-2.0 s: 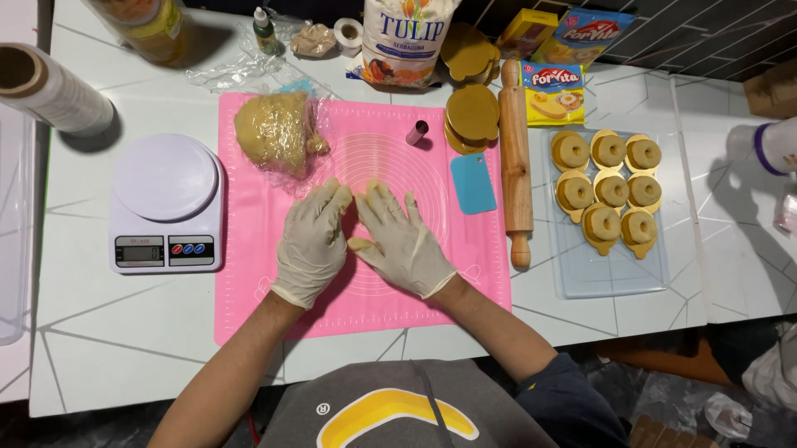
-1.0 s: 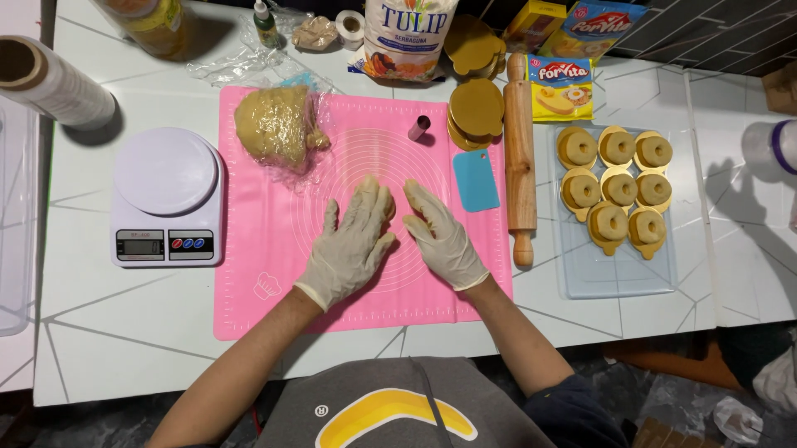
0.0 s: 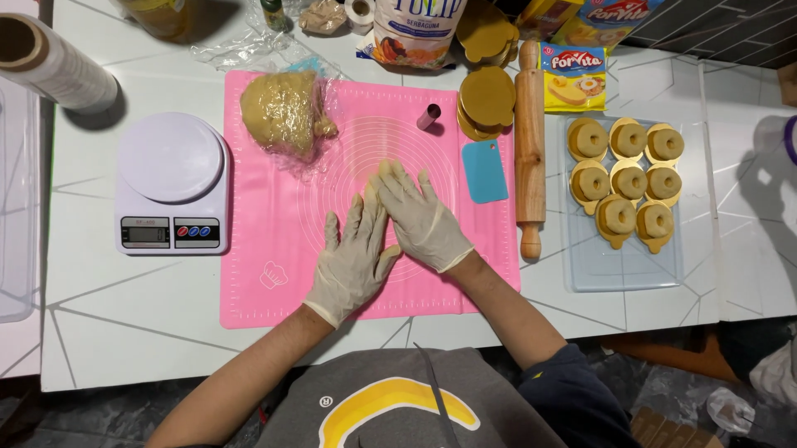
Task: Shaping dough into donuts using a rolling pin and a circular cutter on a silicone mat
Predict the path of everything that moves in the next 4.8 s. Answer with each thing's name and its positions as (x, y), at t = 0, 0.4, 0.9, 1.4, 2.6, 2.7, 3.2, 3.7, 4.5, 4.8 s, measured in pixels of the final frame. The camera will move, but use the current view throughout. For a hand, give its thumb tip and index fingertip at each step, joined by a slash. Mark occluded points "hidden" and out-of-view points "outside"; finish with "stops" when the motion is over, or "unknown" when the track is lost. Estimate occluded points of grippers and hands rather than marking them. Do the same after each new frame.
left hand: (404, 246)/(388, 203) (342, 207)/(342, 182) (341, 209)/(347, 184) (386, 228)/(388, 192) (340, 212)/(340, 183) (335, 213)/(336, 182) (366, 221)/(343, 184) (357, 220)/(350, 183) (407, 240)/(401, 193) (416, 230)/(401, 185)
right hand: (397, 212)/(370, 181) (371, 229)/(369, 186) (354, 236)/(363, 186) (386, 237)/(392, 189) (368, 234)/(369, 186) (362, 242)/(367, 188) (349, 252)/(362, 189) (362, 243)/(379, 186) (416, 204)/(414, 177) (414, 204)/(413, 177)

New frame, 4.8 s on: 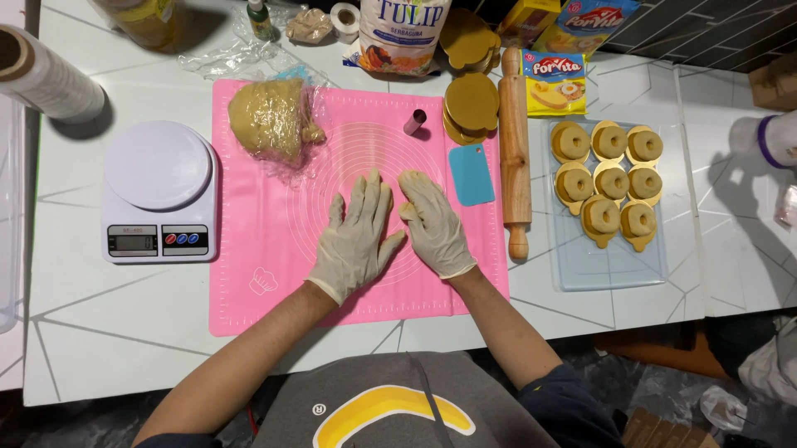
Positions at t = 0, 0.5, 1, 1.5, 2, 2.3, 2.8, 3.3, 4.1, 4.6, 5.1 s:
left hand: (404, 229)/(389, 185) (411, 235)/(391, 186) (386, 251)/(370, 210) (352, 223)/(339, 198) (355, 220)/(364, 184) (330, 208)/(345, 179) (322, 206)/(336, 175) (326, 205)/(337, 174) (358, 223)/(370, 188) (355, 221)/(367, 187) (380, 229)/(378, 188)
right hand: (403, 205)/(401, 178) (407, 203)/(404, 179) (390, 213)/(380, 179) (384, 212)/(359, 179) (359, 257)/(372, 198) (350, 258)/(364, 198) (339, 261)/(350, 187) (337, 267)/(346, 196) (361, 277)/(372, 210) (350, 269)/(367, 200) (404, 211)/(406, 178)

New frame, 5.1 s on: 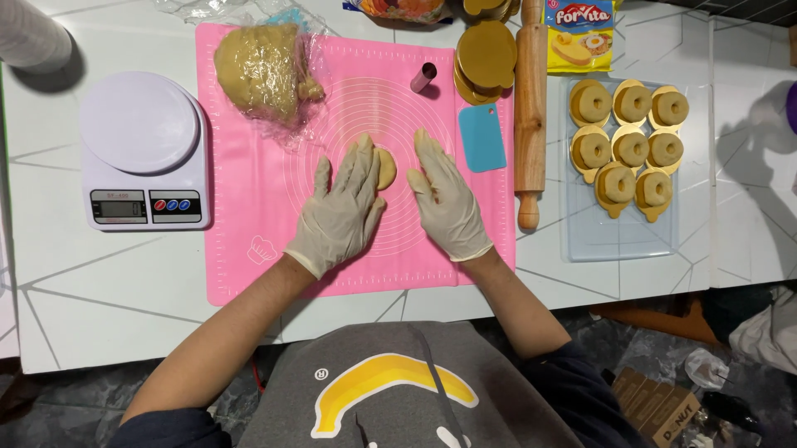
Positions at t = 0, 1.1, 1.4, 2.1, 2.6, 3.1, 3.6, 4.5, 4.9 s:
left hand: (382, 198)/(381, 153) (350, 180)/(343, 136) (349, 185)/(346, 139) (340, 192)/(336, 137) (341, 187)/(340, 138) (387, 198)/(380, 152) (420, 215)/(391, 150) (417, 206)/(386, 144) (405, 220)/(380, 173)
right hand: (408, 178)/(411, 142) (367, 193)/(381, 139) (355, 190)/(369, 139) (348, 207)/(353, 148) (348, 226)/(349, 164) (388, 201)/(389, 160) (424, 180)/(416, 158) (420, 181)/(418, 151) (372, 190)/(369, 141)

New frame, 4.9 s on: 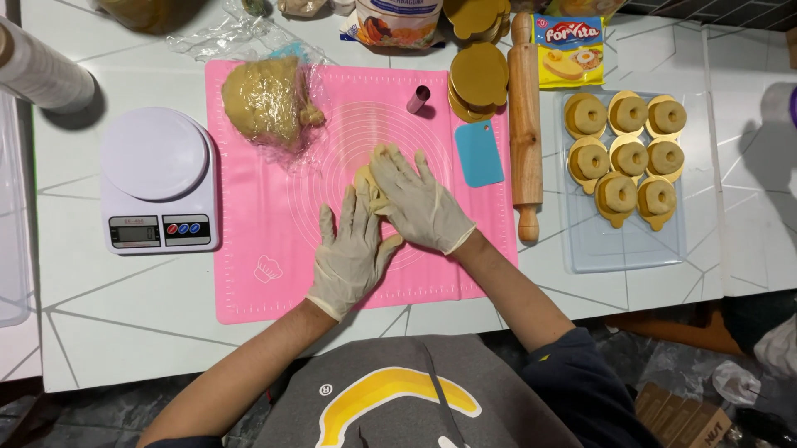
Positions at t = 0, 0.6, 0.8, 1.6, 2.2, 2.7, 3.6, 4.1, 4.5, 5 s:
left hand: (406, 235)/(380, 191) (374, 221)/(367, 195) (325, 198)/(326, 167) (336, 201)/(339, 168) (370, 226)/(373, 187) (375, 232)/(378, 189) (375, 206)/(367, 163) (340, 201)/(345, 164) (330, 192)/(338, 161) (342, 202)/(348, 161)
right hand: (372, 207)/(368, 162) (369, 204)/(365, 161) (362, 211)/(360, 163) (347, 241)/(353, 178) (370, 245)/(378, 194) (379, 218)/(381, 175) (378, 214)/(383, 160) (361, 208)/(364, 158) (343, 231)/(352, 172) (371, 231)/(380, 179)

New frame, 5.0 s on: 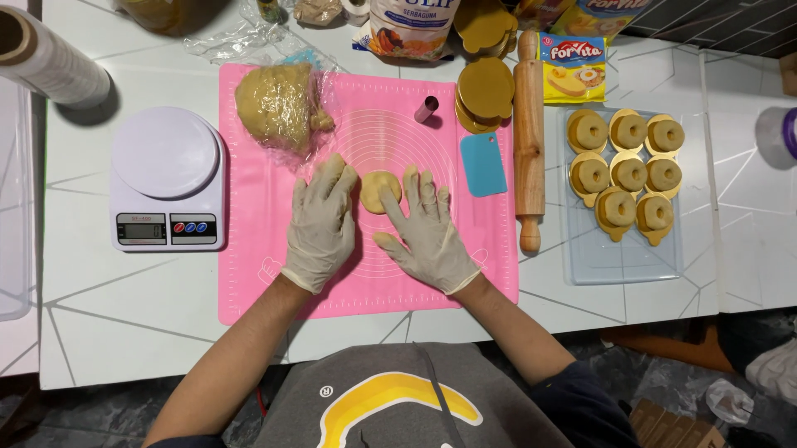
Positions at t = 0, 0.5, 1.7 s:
left hand: (348, 207)/(356, 167) (387, 232)/(391, 194) (378, 211)/(379, 166)
right hand: (376, 237)/(387, 186) (394, 230)/(400, 191) (381, 209)/(396, 166)

